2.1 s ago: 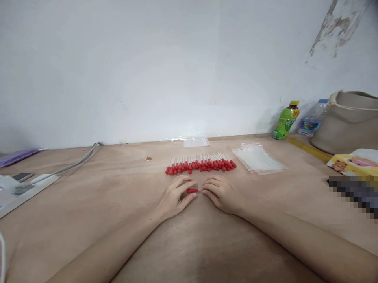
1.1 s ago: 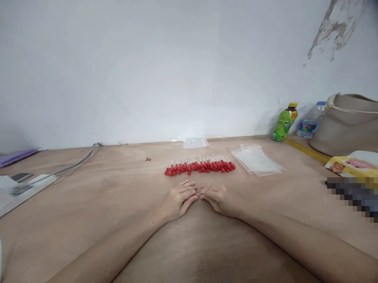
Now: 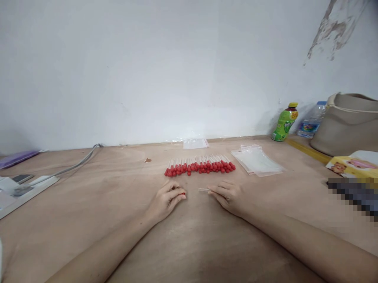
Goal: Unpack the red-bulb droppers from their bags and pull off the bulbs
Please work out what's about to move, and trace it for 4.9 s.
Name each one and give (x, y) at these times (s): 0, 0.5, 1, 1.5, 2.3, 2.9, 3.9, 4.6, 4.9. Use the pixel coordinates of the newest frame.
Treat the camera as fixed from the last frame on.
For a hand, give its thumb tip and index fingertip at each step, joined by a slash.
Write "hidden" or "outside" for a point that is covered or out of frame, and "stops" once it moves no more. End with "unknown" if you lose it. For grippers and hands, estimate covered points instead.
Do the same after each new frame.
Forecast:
red rubber bulb: (182, 195) (155, 172) (157, 180) stops
red rubber bulb: hidden hidden hidden hidden (187, 158) (193, 190) (197, 194) hidden hidden
clear glass dropper tube: (205, 189) (201, 178) (197, 181) stops
clear glass dropper tube: hidden hidden hidden hidden (195, 154) (203, 189) (202, 193) (200, 197) (200, 197)
left hand: (183, 195)/(186, 193) (156, 175)/(156, 170) (162, 181)/(157, 178) (178, 174)/(178, 171) (187, 163)/(190, 159) (185, 193)/(191, 189) (196, 194)/(204, 191) (195, 197)/(200, 200) (194, 198)/(199, 201)
right hand: (212, 193)/(208, 190) (203, 183)/(203, 187) (194, 193)/(198, 189) (204, 200)/(201, 190) (208, 191)/(203, 178) (207, 191)/(203, 189) (206, 196)/(199, 193) (208, 199)/(201, 197) (209, 199)/(202, 196)

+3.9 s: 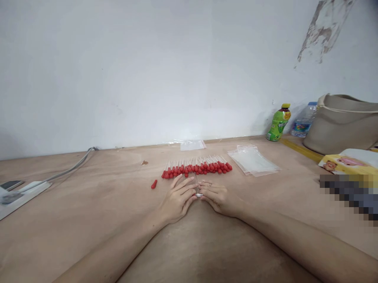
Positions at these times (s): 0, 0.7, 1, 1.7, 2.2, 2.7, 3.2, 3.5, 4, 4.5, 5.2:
red rubber bulb: (194, 196) hidden hidden (182, 192) (147, 176) (151, 185) stops
red rubber bulb: hidden hidden hidden hidden hidden hidden hidden hidden hidden (183, 173) (189, 196)
clear glass dropper tube: (200, 195) (198, 199) (198, 199) (200, 190) (199, 180) (195, 180) (196, 182) (197, 185) (197, 185) (197, 185) hidden
clear glass dropper tube: hidden hidden hidden hidden hidden hidden hidden hidden hidden (191, 163) (201, 196)
left hand: (194, 197)/(201, 193) (193, 199)/(198, 202) (192, 200)/(197, 203) (181, 190)/(185, 191) (152, 178)/(150, 174) (155, 176)/(154, 181) (154, 174)/(151, 174) (172, 177)/(170, 173) (192, 171)/(191, 170) (179, 180)/(179, 176) (190, 202)/(195, 187)
right hand: (203, 198)/(197, 195) (205, 201)/(199, 199) (207, 201)/(200, 198) (210, 193)/(204, 189) (202, 183)/(197, 182) (190, 189)/(194, 186) (186, 198)/(192, 187) (193, 199)/(195, 191) (201, 199)/(203, 196) (207, 188)/(205, 171) (204, 198)/(198, 196)

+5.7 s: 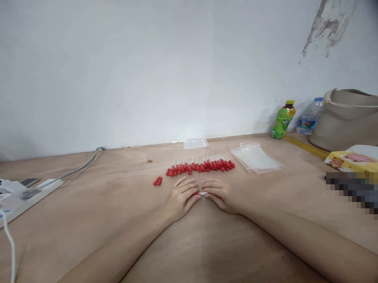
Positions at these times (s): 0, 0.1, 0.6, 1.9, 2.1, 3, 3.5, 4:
red rubber bulb: (196, 193) (196, 194) hidden (193, 198) (192, 199) (153, 176) (153, 178) (153, 179)
clear glass dropper tube: (204, 193) (203, 193) (200, 194) (202, 200) (202, 200) (201, 177) (198, 180) (200, 181)
left hand: (199, 197)/(202, 190) (198, 196)/(202, 190) (198, 198)/(203, 193) (195, 204)/(199, 202) (192, 202)/(196, 201) (157, 172)/(158, 175) (153, 171)/(156, 176) (151, 169)/(153, 174)
right hand: (208, 196)/(201, 195) (207, 196)/(201, 194) (205, 197)/(198, 197) (211, 201)/(203, 199) (214, 200)/(205, 199) (203, 176)/(198, 175) (190, 183)/(198, 185) (209, 184)/(207, 185)

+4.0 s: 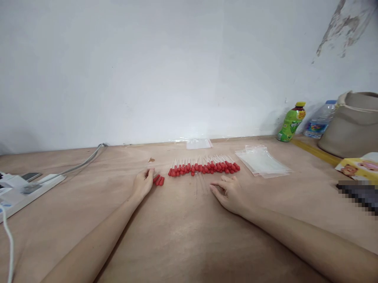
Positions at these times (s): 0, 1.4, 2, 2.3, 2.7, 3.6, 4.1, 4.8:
red rubber bulb: hidden (196, 189) (199, 196) hidden hidden (185, 196) (149, 168) (153, 177)
clear glass dropper tube: hidden (207, 189) (205, 195) (205, 197) (205, 199) (214, 188) (213, 179) (206, 184)
left hand: (153, 168)/(155, 173) (189, 192)/(190, 191) (202, 201)/(206, 192) (203, 201)/(207, 195) (200, 201)/(204, 200) (188, 196)/(191, 195) (153, 169)/(151, 166) (157, 171)/(157, 174)
right hand: (213, 186)/(211, 187) (211, 196)/(206, 181) (209, 198)/(204, 195) (209, 199)/(204, 198) (212, 201)/(207, 200) (220, 193)/(214, 190) (219, 184)/(216, 183) (207, 192)/(207, 189)

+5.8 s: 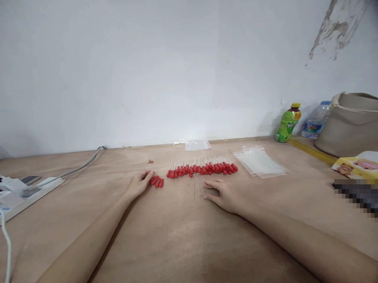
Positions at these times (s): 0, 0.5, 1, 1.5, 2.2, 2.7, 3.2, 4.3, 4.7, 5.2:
red rubber bulb: hidden hidden hidden hidden (195, 194) (198, 197) hidden (194, 204) (181, 187) (157, 173)
clear glass dropper tube: hidden hidden hidden hidden (207, 194) (204, 196) (203, 197) (202, 202) (213, 186) (209, 178)
left hand: (154, 172)/(155, 175) (153, 172)/(154, 174) (168, 172)/(168, 171) (182, 165)/(177, 168) (189, 196)/(189, 196) (200, 200)/(203, 195) (200, 200)/(204, 195) (196, 204)/(199, 202) (182, 189)/(186, 189) (157, 174)/(156, 170)
right hand: (207, 196)/(203, 184) (207, 199)/(203, 184) (208, 199)/(204, 183) (207, 199)/(204, 182) (208, 198)/(204, 187) (206, 200)/(202, 194) (207, 200)/(200, 196) (209, 204)/(204, 201) (217, 190)/(211, 188) (216, 181)/(212, 181)

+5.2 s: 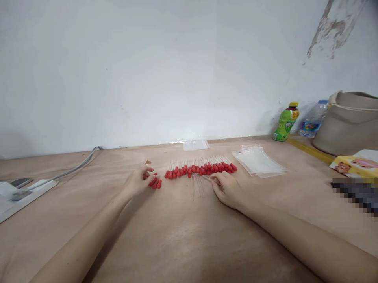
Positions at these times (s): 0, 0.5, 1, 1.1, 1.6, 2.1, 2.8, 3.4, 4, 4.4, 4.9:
red rubber bulb: hidden hidden hidden hidden (173, 170) (189, 191) (194, 198) (194, 201) (194, 205) (176, 186) (145, 170)
clear glass dropper tube: (208, 178) (205, 183) (205, 188) stops
clear glass dropper tube: hidden hidden hidden hidden hidden (200, 189) (200, 197) (200, 200) (202, 205) (210, 184) (209, 181)
left hand: (155, 175)/(153, 171) (158, 176)/(155, 178) (174, 172)/(169, 174) (178, 170)/(172, 171) (175, 165)/(172, 170) (183, 194)/(184, 195) (196, 203)/(200, 194) (197, 205)/(200, 199) (196, 209)/(199, 204) (176, 185)/(179, 182) (148, 172)/(145, 171)
right hand: (215, 181)/(211, 181) (208, 186)/(206, 185) (202, 200)/(202, 186) (202, 200)/(201, 185) (204, 196)/(203, 183) (206, 196)/(203, 180) (205, 201)/(199, 195) (205, 203)/(199, 202) (209, 207)/(202, 205) (218, 189)/(213, 187) (217, 184)/(214, 187)

